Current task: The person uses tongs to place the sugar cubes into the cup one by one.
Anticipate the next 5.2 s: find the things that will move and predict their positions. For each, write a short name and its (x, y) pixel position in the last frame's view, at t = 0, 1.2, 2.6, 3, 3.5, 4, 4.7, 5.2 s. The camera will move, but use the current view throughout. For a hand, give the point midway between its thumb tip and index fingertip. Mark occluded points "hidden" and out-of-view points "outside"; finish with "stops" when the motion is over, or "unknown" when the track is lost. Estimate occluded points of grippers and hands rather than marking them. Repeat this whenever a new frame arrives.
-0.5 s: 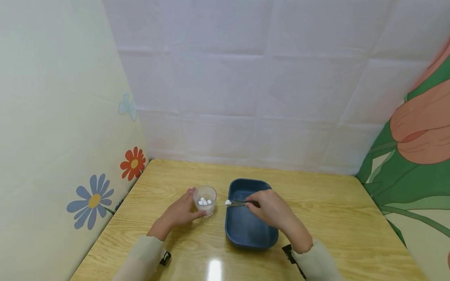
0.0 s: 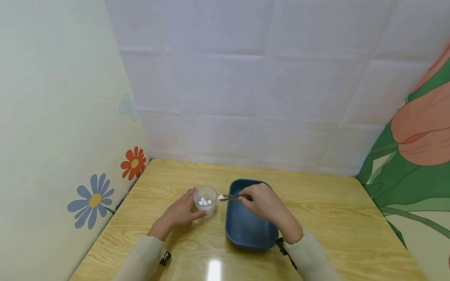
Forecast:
dark metal tongs: (235, 197) (215, 192) (217, 195) (226, 188) (246, 183) (265, 181) (289, 188) (294, 200)
white sugar cube: (221, 197) (204, 192) hidden hidden hidden hidden hidden hidden
right hand: (239, 201) (221, 196) (220, 198) (230, 192) (250, 187) (269, 186) (295, 192) (301, 204)

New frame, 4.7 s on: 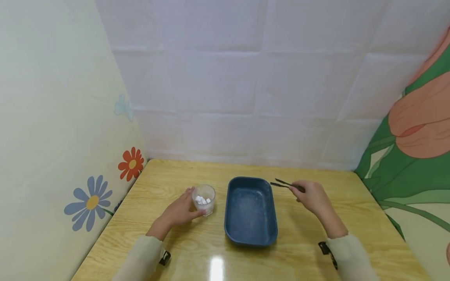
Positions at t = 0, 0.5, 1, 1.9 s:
dark metal tongs: (287, 185) (292, 196) (290, 201) hidden
right hand: (293, 188) (300, 200) (299, 207) unknown

